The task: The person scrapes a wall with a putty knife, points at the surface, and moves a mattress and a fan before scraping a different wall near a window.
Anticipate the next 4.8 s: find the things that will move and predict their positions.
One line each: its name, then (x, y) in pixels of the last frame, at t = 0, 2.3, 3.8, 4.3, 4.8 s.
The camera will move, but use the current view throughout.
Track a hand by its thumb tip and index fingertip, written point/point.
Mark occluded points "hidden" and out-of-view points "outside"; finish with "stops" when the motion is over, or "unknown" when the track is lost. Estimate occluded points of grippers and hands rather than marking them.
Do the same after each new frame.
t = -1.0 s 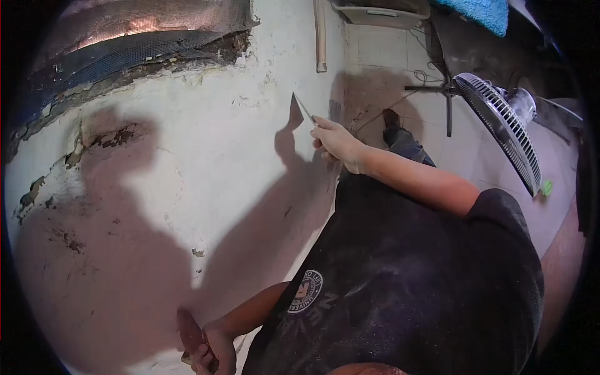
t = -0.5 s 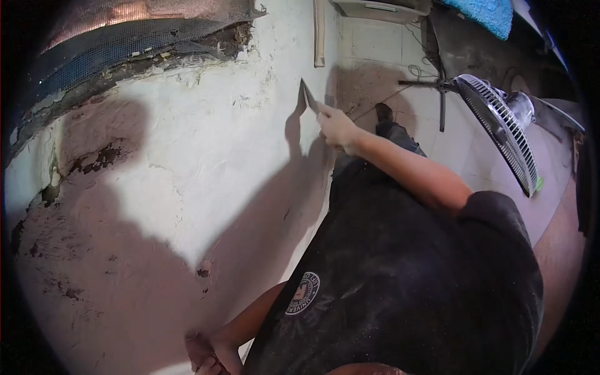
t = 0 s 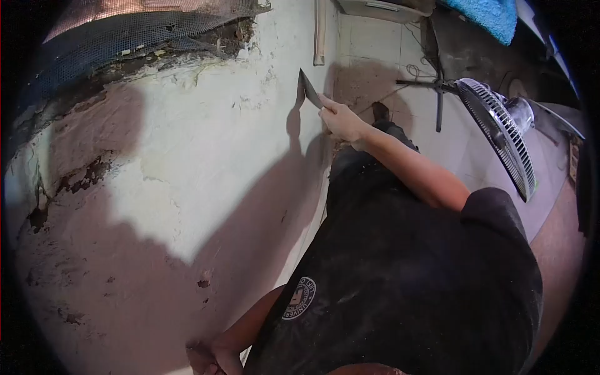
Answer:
putty knife with yellow handle: (312, 94) (302, 111) (361, 234) (426, 246) (494, 247)
reddish-brown piece of sandpaper: (200, 357) hidden outside (314, 369) (507, 310)
right hand: (321, 112)/(316, 95) (349, 168)/(336, 123) (382, 245)/(393, 235) (436, 259)/(442, 248) (490, 264)/(492, 257)

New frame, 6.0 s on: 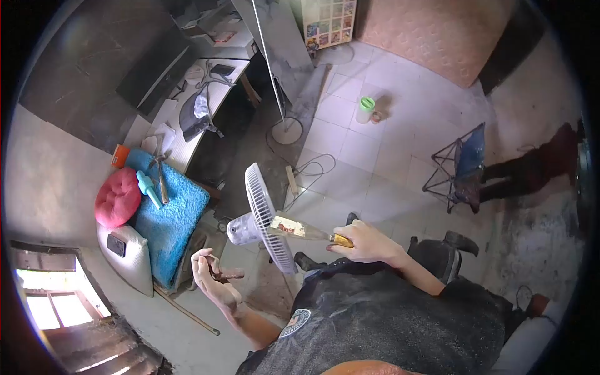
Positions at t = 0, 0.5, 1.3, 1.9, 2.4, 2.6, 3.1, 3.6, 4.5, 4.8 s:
putty knife with yellow handle: (309, 232) (405, 143) (445, 80) (455, 61) (459, 38) (452, 38) (465, 67) (475, 77) stops
reddish-brown piece of sandpaper: (228, 273) (371, 138) (391, 65) hidden hidden hidden (454, 50) (466, 62) stops
left hand: (200, 258)/(211, 254) (357, 117)/(369, 143) (387, 50)/(390, 60) (423, 30)/(424, 36) (463, 40)/(463, 43) (455, 43)/(455, 45) (463, 63)/(459, 63) (472, 71)/(470, 74) stops
right hand: (331, 249)/(342, 244) (419, 162)/(424, 166) (452, 93)/(449, 101) (453, 59)/(453, 63) (466, 46)/(464, 50) (469, 70)/(469, 74) (462, 92)/(461, 95) (462, 92)/(460, 96) (457, 119)/(456, 124) (464, 110)/(463, 115)

